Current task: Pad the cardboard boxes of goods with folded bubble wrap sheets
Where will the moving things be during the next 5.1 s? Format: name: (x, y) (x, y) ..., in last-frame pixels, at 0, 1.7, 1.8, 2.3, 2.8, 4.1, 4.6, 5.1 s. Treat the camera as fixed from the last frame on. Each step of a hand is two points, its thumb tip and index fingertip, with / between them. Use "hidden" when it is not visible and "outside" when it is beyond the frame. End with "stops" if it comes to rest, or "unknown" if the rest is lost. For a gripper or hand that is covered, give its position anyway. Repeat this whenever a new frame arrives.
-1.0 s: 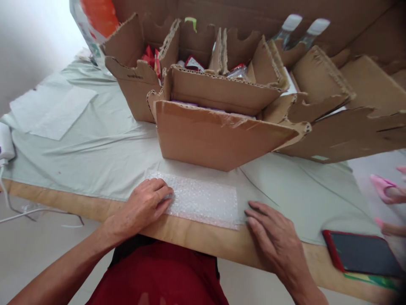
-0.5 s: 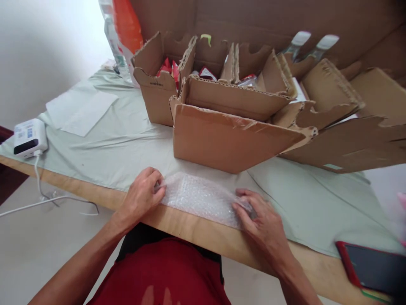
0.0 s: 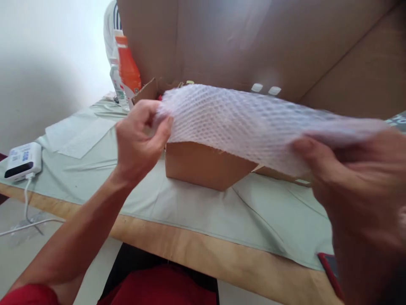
long folded bubble wrap sheet: (244, 127) (211, 140) (211, 140) (197, 166) (191, 154) (119, 98) (131, 92) (136, 89)
open narrow cardboard box: (209, 161) (209, 161) (209, 161) (201, 178) (198, 166) (116, 110) (129, 106) (127, 115)
left hand: (165, 123)/(166, 126) (170, 147)/(161, 131) (172, 151)/(163, 135) (161, 182)/(146, 152) (158, 180)/(136, 149) (127, 131)/(96, 119) (139, 131)/(126, 122) (129, 142)/(124, 139)

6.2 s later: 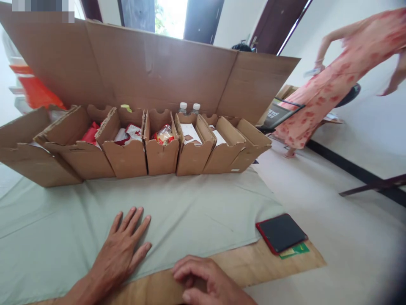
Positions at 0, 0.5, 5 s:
left hand: (146, 240)/(152, 218) (146, 247)/(149, 222) (163, 209)/(160, 207)
right hand: (183, 302)/(171, 286) (300, 246)/(268, 220) unknown

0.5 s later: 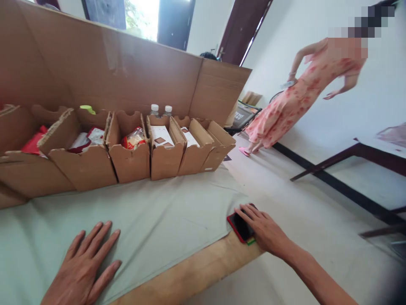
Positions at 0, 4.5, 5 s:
left hand: (116, 263)/(120, 234) (133, 218)/(132, 216) (134, 223)/(136, 225)

